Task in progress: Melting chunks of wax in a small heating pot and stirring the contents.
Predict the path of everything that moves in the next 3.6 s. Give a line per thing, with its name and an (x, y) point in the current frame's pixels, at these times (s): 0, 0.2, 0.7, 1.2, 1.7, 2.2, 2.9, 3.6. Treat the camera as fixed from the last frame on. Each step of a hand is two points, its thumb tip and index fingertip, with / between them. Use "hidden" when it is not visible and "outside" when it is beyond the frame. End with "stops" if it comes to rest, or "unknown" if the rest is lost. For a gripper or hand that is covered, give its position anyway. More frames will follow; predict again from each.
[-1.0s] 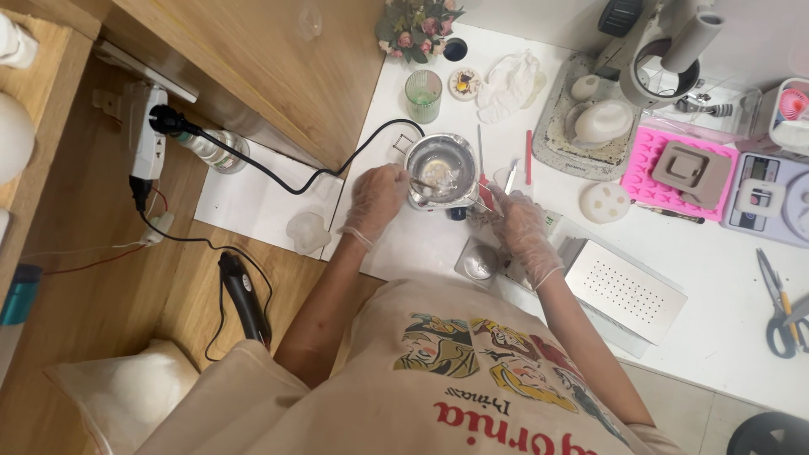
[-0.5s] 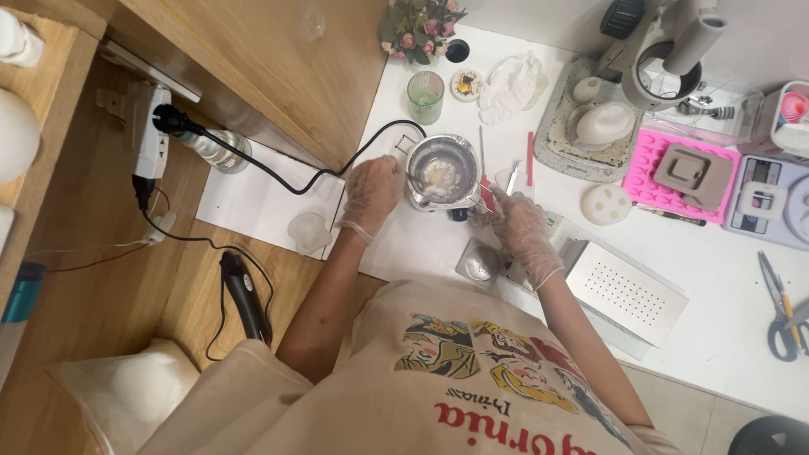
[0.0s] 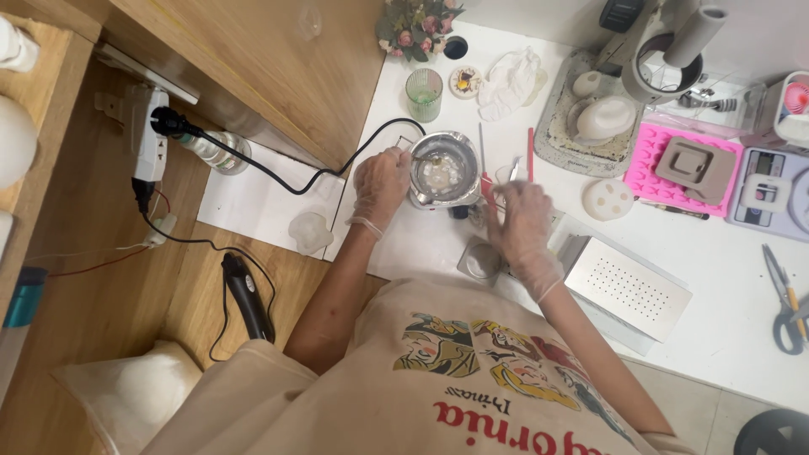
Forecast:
metal stirring spoon: (422, 159) (418, 160) (417, 173) (431, 164) (432, 161) (435, 158) (421, 160) (423, 178)
left hand: (408, 152)/(402, 163) (401, 156)/(394, 166) (399, 171)/(393, 181) (414, 160)/(407, 170) (415, 153)/(407, 163) (423, 150)/(415, 162) (410, 151)/(404, 160) (411, 163)/(406, 173)
right hand: (488, 207)/(497, 186) (451, 232)/(468, 224) (454, 212)/(448, 215) (470, 244)/(456, 228) (509, 202)/(514, 188) (510, 206)/(514, 194) (521, 211)/(524, 200) (520, 213)/(522, 201)

